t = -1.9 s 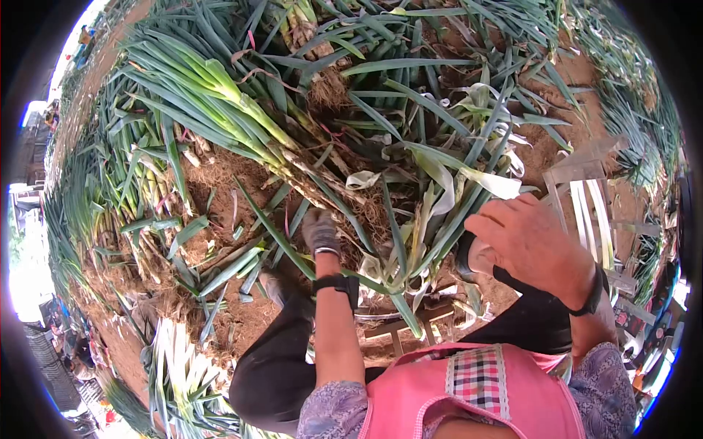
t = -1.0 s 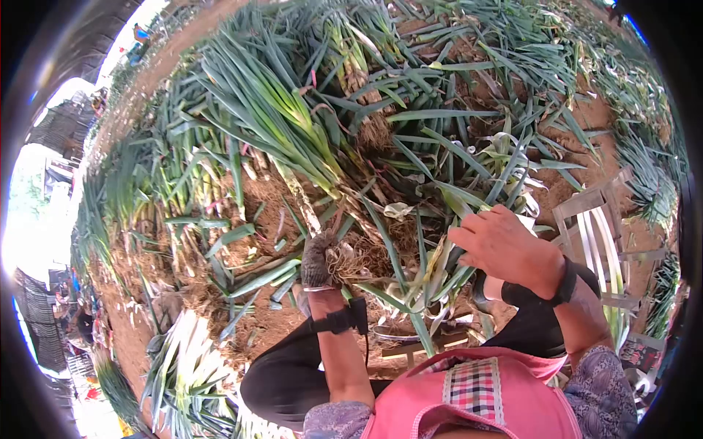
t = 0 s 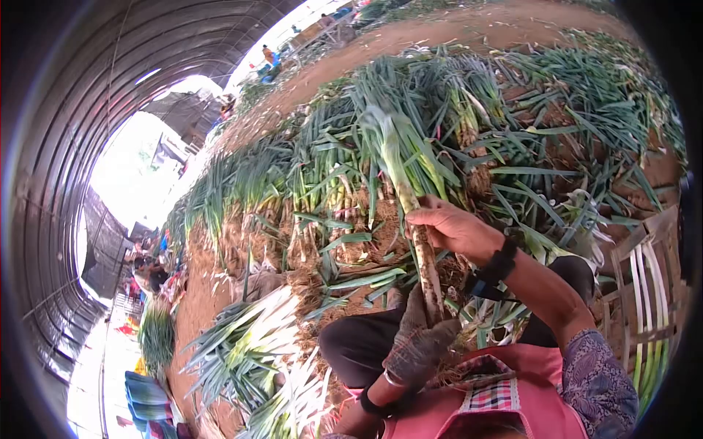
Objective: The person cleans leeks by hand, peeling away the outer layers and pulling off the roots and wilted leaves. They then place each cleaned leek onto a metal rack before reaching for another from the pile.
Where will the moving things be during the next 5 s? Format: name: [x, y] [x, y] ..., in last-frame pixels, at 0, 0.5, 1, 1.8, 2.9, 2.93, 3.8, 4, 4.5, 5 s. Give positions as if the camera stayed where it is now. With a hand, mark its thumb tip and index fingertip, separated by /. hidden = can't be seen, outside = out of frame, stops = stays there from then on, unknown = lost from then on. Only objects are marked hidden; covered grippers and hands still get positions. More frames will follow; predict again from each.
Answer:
leek with long white stalk: [404, 192] [455, 135] [456, 155] [402, 204] [341, 222] [342, 224] [382, 210] [404, 205] [404, 199] [416, 204]
left hand: [458, 316]/[441, 278] [495, 288]/[484, 253] [428, 201]/[423, 189] [426, 215]/[423, 203] [331, 213]/[340, 209] [331, 215]/[340, 211] [382, 204]/[390, 202] [426, 221]/[423, 209] [419, 211]/[419, 198] [426, 215]/[426, 204]
right hand: [410, 214]/[407, 210] [452, 166]/[452, 145] [462, 192]/[461, 175] [435, 221]/[430, 200] [573, 179]/[575, 159] [577, 179]/[581, 160] [430, 213]/[418, 199] [431, 210]/[419, 199] [437, 211]/[426, 189] [445, 225]/[439, 198]

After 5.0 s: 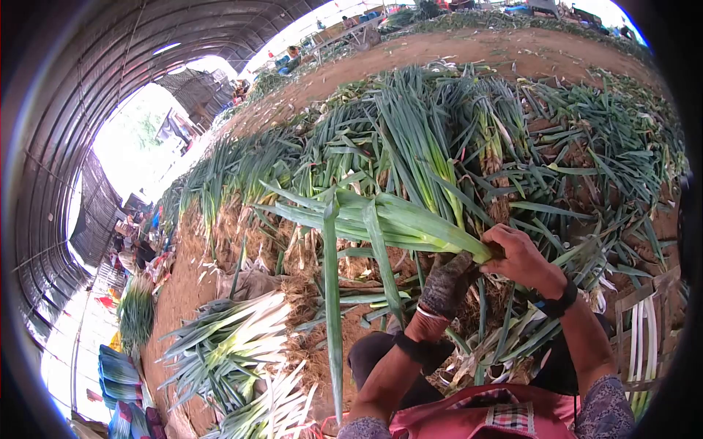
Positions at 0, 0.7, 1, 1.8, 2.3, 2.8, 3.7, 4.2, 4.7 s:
leek with long white stalk: [456, 240] [457, 240] [459, 240] [409, 243] [359, 257] [409, 251] [423, 256] [396, 260] [345, 264]
left hand: [468, 256]/[467, 242] [478, 266]/[475, 249] [479, 266]/[479, 250] [405, 242]/[409, 235] [347, 247]/[356, 244] [411, 254]/[407, 249] [441, 261]/[434, 247] [420, 253]/[410, 244] [328, 261]/[330, 255]
right hand: [485, 269]/[485, 240] [489, 279]/[493, 249] [486, 276]/[491, 246] [531, 227]/[541, 224] [612, 214]/[618, 217] [481, 264]/[483, 254] [499, 275]/[497, 271] [525, 243]/[518, 247] [631, 200]/[634, 202]

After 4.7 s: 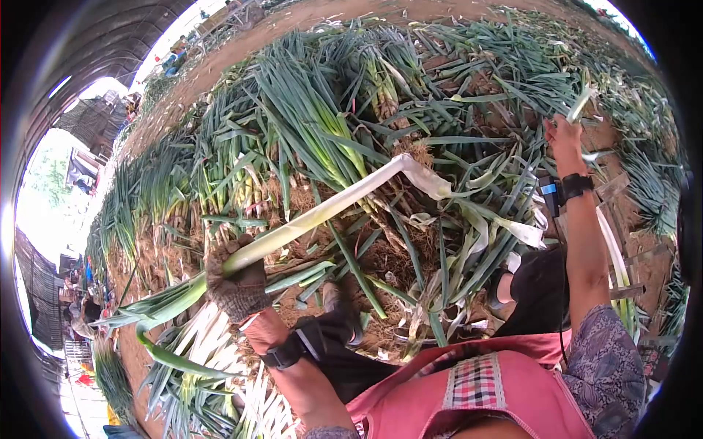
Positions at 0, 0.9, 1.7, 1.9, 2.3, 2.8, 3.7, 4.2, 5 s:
leek with long white stalk: [236, 261] [266, 248] [258, 237] [248, 240] [247, 244] [258, 239] [246, 251] [256, 244] [234, 254]
left hand: [217, 264]/[217, 257] [270, 234]/[268, 229] [263, 232]/[256, 222] [236, 240]/[238, 227] [223, 244]/[233, 232] [267, 233]/[266, 228] [257, 242]/[250, 238] [234, 237]/[246, 230] [215, 252]/[223, 247]
right hand: [555, 114]/[559, 116] [392, 221]/[386, 208] [397, 208]/[401, 201] [444, 134]/[447, 134] [531, 101]/[531, 104] [408, 196]/[403, 186] [488, 107]/[492, 109] [523, 100]/[527, 110] [444, 147]/[439, 147]

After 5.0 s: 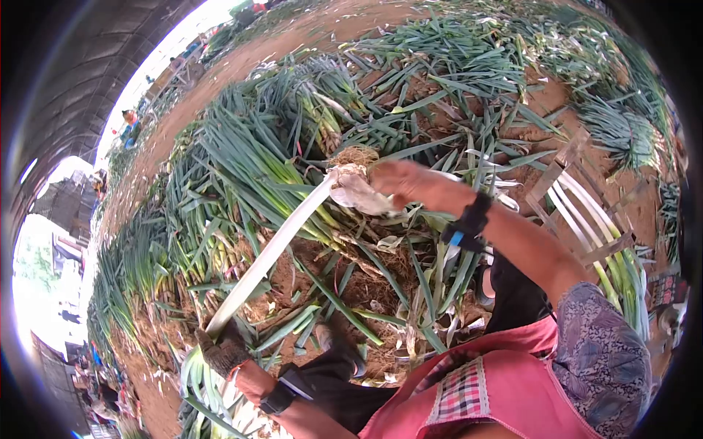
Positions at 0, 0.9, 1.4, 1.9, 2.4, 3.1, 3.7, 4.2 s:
leek with long white stalk: [218, 325] [217, 345] [211, 348] [213, 368] [223, 374] [220, 379] [218, 373] [220, 367]
left hand: [199, 327]/[207, 320] [186, 347]/[195, 345] [177, 342]/[187, 345] [176, 381]/[172, 367] [182, 392]/[176, 380] [192, 399]/[188, 389] [181, 400]/[172, 386] [185, 388]/[176, 378]
right hand: [371, 183]/[370, 181] [437, 158]/[441, 154] [389, 258]/[398, 261] [419, 184]/[413, 176] [396, 292]/[397, 285] [394, 283]/[395, 283] [391, 196]/[399, 206] [393, 269]/[376, 256]

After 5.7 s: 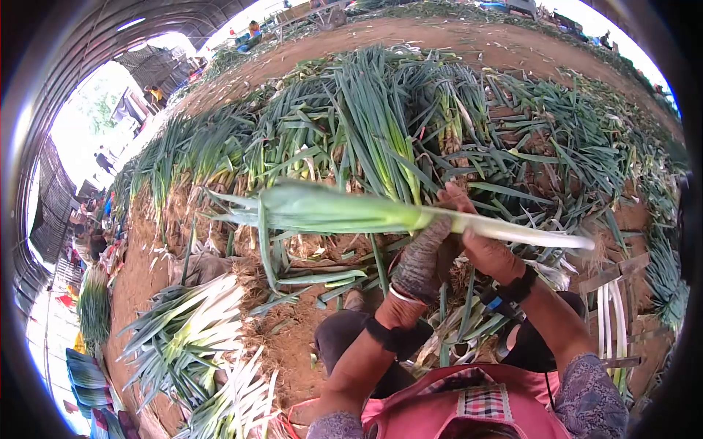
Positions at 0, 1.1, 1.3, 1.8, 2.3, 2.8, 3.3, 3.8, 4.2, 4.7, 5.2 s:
leek with long white stalk: [428, 218] hidden hidden [623, 349] stops
leek with dirt-streaked stalk: hidden hidden hidden hidden hidden [411, 213] [414, 216] [455, 221] [456, 209] [419, 213] [399, 204]
left hand: [438, 218]/[445, 213] [471, 245]/[466, 248] [447, 251]/[444, 252] [451, 285]/[449, 287] [454, 305]/[454, 301] [422, 259]/[420, 258] [429, 246]/[416, 245] [474, 259]/[465, 244] [473, 273]/[468, 253] [419, 201]/[412, 186] [402, 198]/[397, 183]

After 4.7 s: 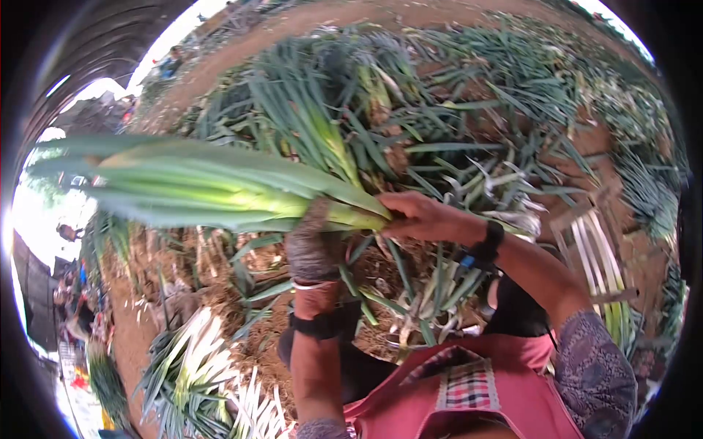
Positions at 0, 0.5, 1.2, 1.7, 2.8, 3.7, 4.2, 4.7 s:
leek with dirt-streaked stalk: [324, 214] [303, 209] [288, 241] [295, 219] [316, 205] [330, 197] [327, 203] [241, 229]
left hand: [320, 202]/[315, 185] [303, 203]/[298, 186] [278, 213]/[280, 203] [279, 218]/[281, 202] [328, 205]/[317, 190] [345, 201]/[344, 191] [361, 224]/[356, 204] [225, 230]/[229, 221]
right hand: [384, 232]/[373, 213] [388, 201]/[389, 188] [529, 164]/[535, 165] [395, 195]/[389, 170] [381, 210]/[371, 182] [375, 219]/[373, 186] [371, 219]/[386, 200] [510, 136]/[518, 137]

